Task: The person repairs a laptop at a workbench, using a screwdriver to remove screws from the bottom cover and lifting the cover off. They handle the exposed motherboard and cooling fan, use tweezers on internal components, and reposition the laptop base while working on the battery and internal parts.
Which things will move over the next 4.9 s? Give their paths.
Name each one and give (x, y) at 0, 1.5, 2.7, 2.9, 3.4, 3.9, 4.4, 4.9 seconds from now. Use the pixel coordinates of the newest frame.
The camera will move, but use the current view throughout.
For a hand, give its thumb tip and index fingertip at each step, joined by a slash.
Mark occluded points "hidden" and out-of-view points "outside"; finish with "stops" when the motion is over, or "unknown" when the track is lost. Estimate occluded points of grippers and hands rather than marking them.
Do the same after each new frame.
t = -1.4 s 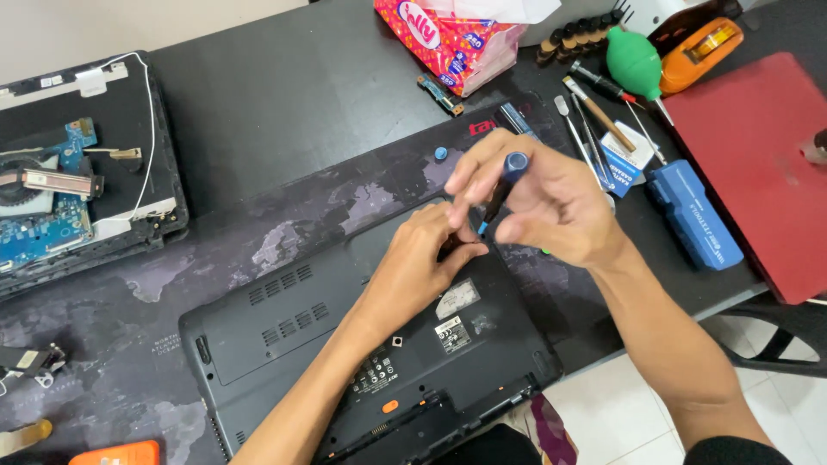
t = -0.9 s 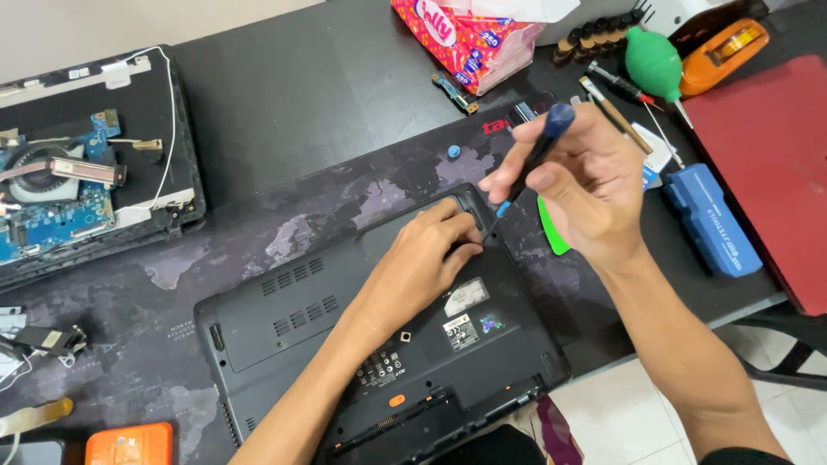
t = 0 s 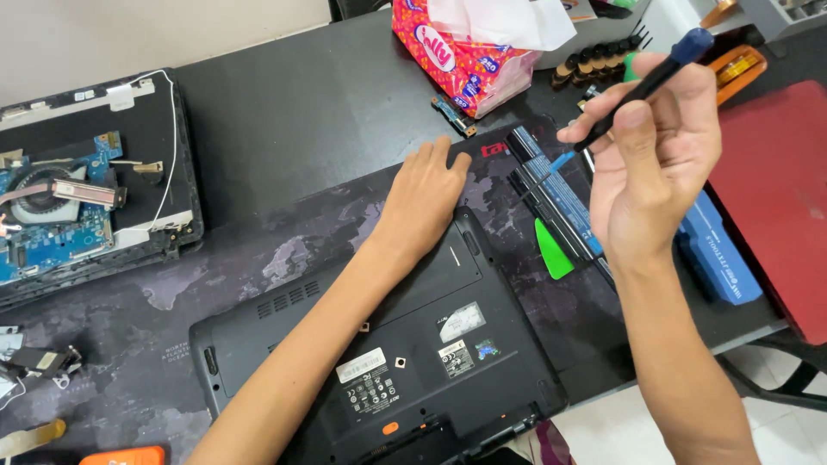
black and blue precision screwdriver: (618, 112) (517, 143) (333, 319) (332, 342) (333, 337) (335, 329) (334, 330) (325, 303)
left hand: (443, 186)/(457, 164) (332, 235)/(343, 219) (347, 344)/(352, 330) (352, 347)/(355, 335) (355, 348)/(354, 334) (356, 348)/(353, 336) (356, 345)/(354, 331) (340, 342)/(346, 318)
right hand: (631, 105)/(637, 78) (573, 132)/(559, 124) (360, 328)/(344, 275) (384, 348)/(335, 340) (367, 350)/(362, 321) (375, 337)/(365, 297) (376, 340)/(364, 310) (367, 285)/(358, 240)

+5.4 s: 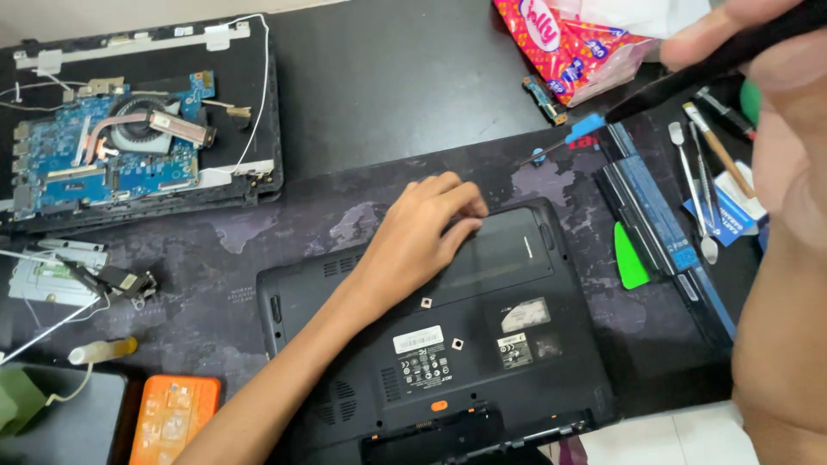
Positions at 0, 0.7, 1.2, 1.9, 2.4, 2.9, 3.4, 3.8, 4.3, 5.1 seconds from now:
black and blue precision screwdriver: (672, 84) (704, 73) (675, 86) (559, 180) (578, 191) stops
double-ended metal spudger: (693, 191) (693, 191) (693, 191) (693, 191) (680, 186) (696, 135) (449, 314) (443, 316) (440, 305) (600, 278)
laptop bottom access cover: (426, 274) (426, 274) (426, 274) (426, 274) (426, 274) (426, 274) (426, 274) (426, 274) (423, 270) (424, 227)
left hand: (479, 225)/(476, 214) (546, 166)/(553, 145) (534, 156)/(537, 140) (445, 208)/(432, 198) (467, 259)/(463, 226) (440, 272)/(442, 234) (415, 280)/(419, 243) (412, 282)/(416, 245) (418, 322)/(428, 241) (373, 250)/(390, 231)
right hand: (782, 66)/(755, 75) outside/(794, 30) (807, 38)/(713, 64) (524, 143)/(526, 118) (676, 166)/(672, 153) (683, 160)/(689, 141) (505, 354)/(439, 303) (504, 363)/(439, 308) (481, 343)/(440, 301) (604, 287)/(621, 263)

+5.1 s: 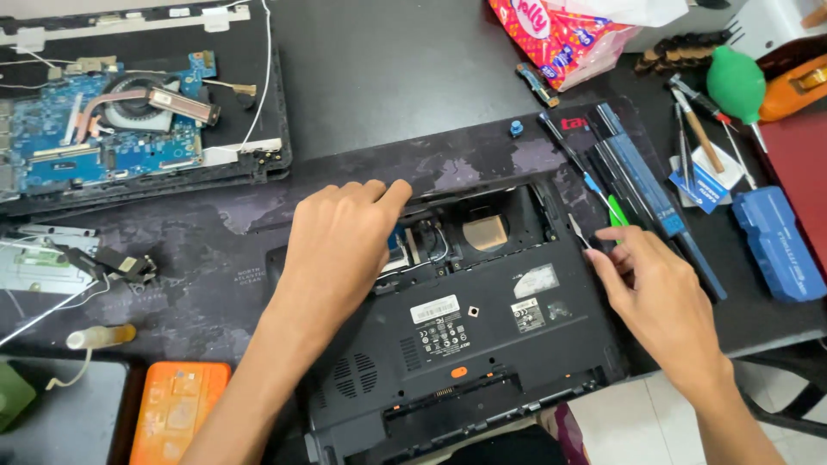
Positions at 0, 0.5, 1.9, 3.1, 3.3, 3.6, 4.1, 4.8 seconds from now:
double-ended metal spudger: (589, 247) hidden (595, 309) stops
laptop bottom access cover: (420, 203) (482, 293) (381, 95) stops
dark metal tweezers: (684, 145) (684, 145) (666, 82) (479, 186) (491, 191) (496, 191) (509, 190) (490, 212)
left hand: (372, 225)/(390, 204) (468, 289)/(459, 240) (406, 223)/(401, 210) (401, 241)/(411, 216) (398, 241)/(408, 217) (399, 239)/(408, 215) (414, 240)/(406, 230) (408, 240)/(401, 232)
right hand: (594, 254)/(608, 231) (515, 332)/(489, 265) (632, 118)/(622, 106) (458, 208)/(462, 178) (467, 207)/(475, 177) (466, 207)/(475, 178) (480, 200)/(491, 176) (467, 224)/(472, 198)

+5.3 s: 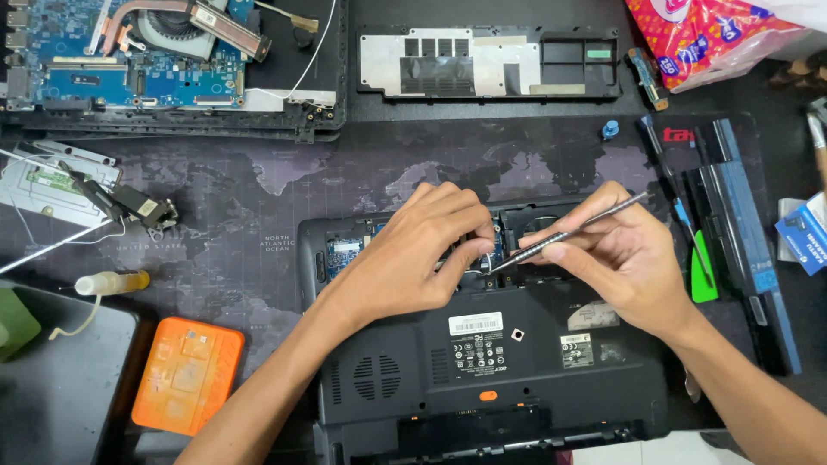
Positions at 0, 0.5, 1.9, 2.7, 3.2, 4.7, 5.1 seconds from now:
dark metal tweezers: (566, 232) (587, 220) (520, 227) (679, 208) (792, 240) outside outside
long black and blue laptop battery: (746, 243) (746, 243) (746, 243) (746, 243) (697, 212) (735, 212) (735, 212)
white antenna wire: (488, 262) (483, 248) (435, 244) (446, 243) (454, 242) (454, 242) hidden
left hand: (484, 250)/(478, 245) (480, 221)/(470, 222) (424, 215)/(433, 232) (551, 242)/(541, 237) (646, 282)/(654, 255) (629, 270)/(662, 236) (602, 256)/(616, 225)
right hand: (558, 247)/(571, 228) (573, 233)/(593, 211) (514, 245)/(518, 225) (663, 229)/(639, 222) (739, 257)/(792, 237) (794, 152)/(818, 139) outside

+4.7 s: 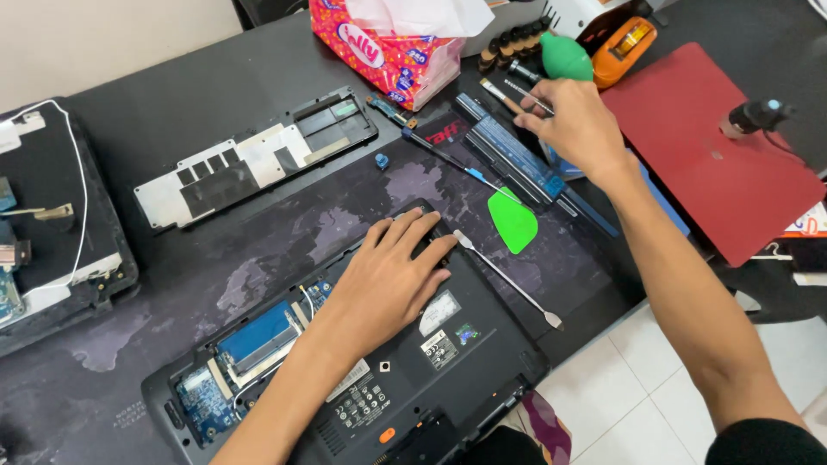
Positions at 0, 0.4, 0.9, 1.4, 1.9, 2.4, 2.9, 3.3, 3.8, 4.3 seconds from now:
dark metal tweezers: (530, 97) (565, 41) (577, 113) (606, 131) (390, 316) (275, 311) (299, 341) (276, 352) (261, 379) (241, 385)
white antenna wire: (291, 336) hidden hidden hidden (319, 355) (261, 389) (240, 384) (221, 392) (220, 401) (171, 395)
left hand: (445, 276)/(452, 238) (410, 281)/(409, 251) (392, 296)/(394, 269) (375, 309)/(376, 286) (312, 367)/(297, 357) (244, 402)/(234, 391) (215, 393)/(205, 392) (183, 393)/(181, 392) (177, 394)/(174, 399) (87, 405)/(111, 403)
right hand: (521, 124)/(529, 109) (586, 32)/(593, 26) (622, 131)/(622, 124) (621, 145)/(605, 112) (410, 320)/(394, 300) (294, 325)/(257, 311) (309, 359)/(276, 355) (292, 365)/(255, 363) (281, 377)/(245, 389) (258, 391)/(224, 388)

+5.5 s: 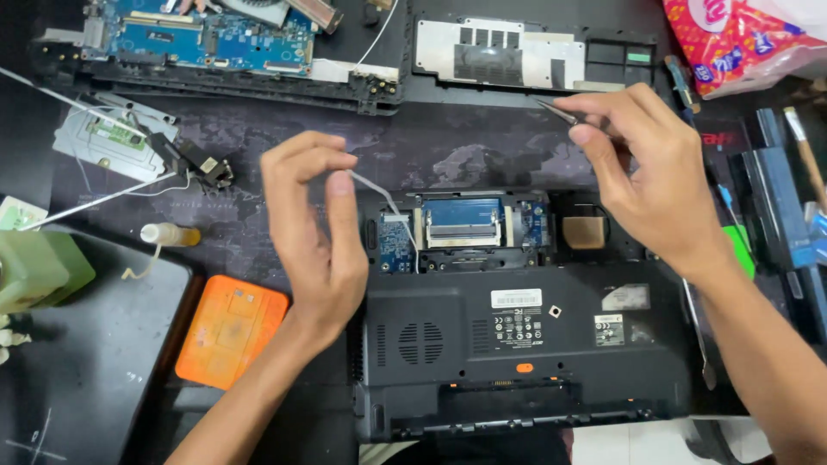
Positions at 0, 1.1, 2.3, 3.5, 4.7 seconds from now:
black and blue precision screwdriver: (726, 200) (726, 200) (768, 112) (368, 150) (355, 156)
dark metal tweezers: (575, 121) (651, 143) (658, 160) stops
white antenna wire: (394, 207) (474, 136) (415, 186) (414, 234) (414, 234)
left hand: (338, 178)/(344, 176) (490, 224)/(511, 200) (380, 140)/(394, 134) (334, 194)/(348, 182) (348, 211)/(356, 191)
right hand: (578, 131)/(569, 105) (685, 151)/(677, 124) (743, 149)/(755, 120) (367, 168)/(407, 95) (354, 159)/(396, 95)

